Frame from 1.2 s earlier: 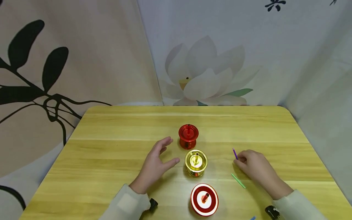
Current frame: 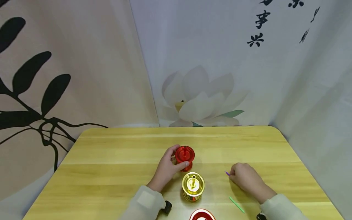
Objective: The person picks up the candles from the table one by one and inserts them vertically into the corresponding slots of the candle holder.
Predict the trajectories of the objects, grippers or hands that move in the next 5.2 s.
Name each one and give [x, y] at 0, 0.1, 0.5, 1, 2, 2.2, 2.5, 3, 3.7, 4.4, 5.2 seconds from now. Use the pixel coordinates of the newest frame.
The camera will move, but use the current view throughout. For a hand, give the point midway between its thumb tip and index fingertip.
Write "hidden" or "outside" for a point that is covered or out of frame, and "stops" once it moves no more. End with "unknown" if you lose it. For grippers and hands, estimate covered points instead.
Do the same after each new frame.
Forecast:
purple candle: [229, 174] [229, 174] [229, 175] [222, 166] [197, 148] [195, 147] [192, 144] [189, 143] [186, 145] stops
left hand: [180, 153] [181, 153] [181, 153] [182, 154] [181, 154] [181, 153] [181, 153] [181, 154] [179, 154] [181, 174] [191, 182]
right hand: [226, 178] [227, 177] [227, 178] [219, 170] [195, 149] [191, 147] [189, 146] [187, 144] [184, 146] [182, 148] [200, 167]

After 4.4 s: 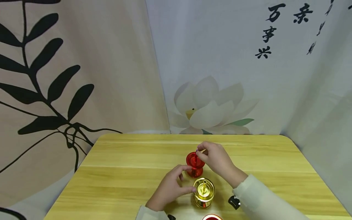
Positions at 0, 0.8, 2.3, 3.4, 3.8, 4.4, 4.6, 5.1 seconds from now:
green candle: [247, 210] [247, 210] [251, 214] [226, 181] [225, 179] [219, 177] [216, 177] [212, 176]
left hand: [192, 178] [202, 186] stops
right hand: [193, 152] [210, 171] [245, 208] [224, 184] [222, 182] [216, 181] [213, 181] [209, 180]

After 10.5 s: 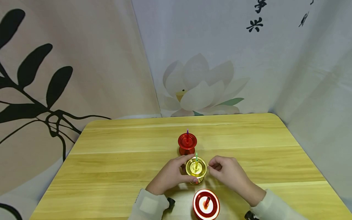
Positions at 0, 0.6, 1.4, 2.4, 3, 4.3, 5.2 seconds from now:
left hand: [194, 166] [195, 166] [189, 171] [188, 188] [191, 199] [199, 201] [202, 201]
right hand: [205, 168] [206, 172] [210, 177] [216, 183] [218, 186] [233, 208] outside

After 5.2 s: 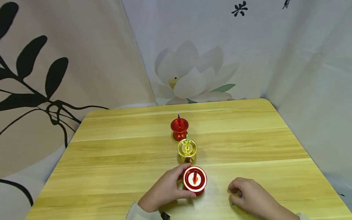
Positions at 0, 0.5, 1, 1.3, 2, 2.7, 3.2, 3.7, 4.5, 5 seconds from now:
blue candle: [237, 199] [239, 201] [239, 202] [239, 202] [239, 203] [238, 203] [238, 203] [236, 198] [230, 186] [228, 182]
right hand: [225, 195] [230, 201] [231, 203] [231, 202] [231, 205] [231, 206] [229, 205] [229, 199] [227, 189] [226, 185]

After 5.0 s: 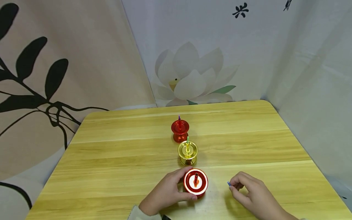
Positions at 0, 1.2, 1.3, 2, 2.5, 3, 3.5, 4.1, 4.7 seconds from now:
blue candle: [230, 185] [215, 178] [213, 177] [209, 174] [206, 172] [203, 171] [199, 170] [197, 167] [196, 167]
right hand: [227, 188] [213, 181] [211, 180] [206, 176] [203, 176] [199, 174] [196, 172] [194, 169] [193, 170]

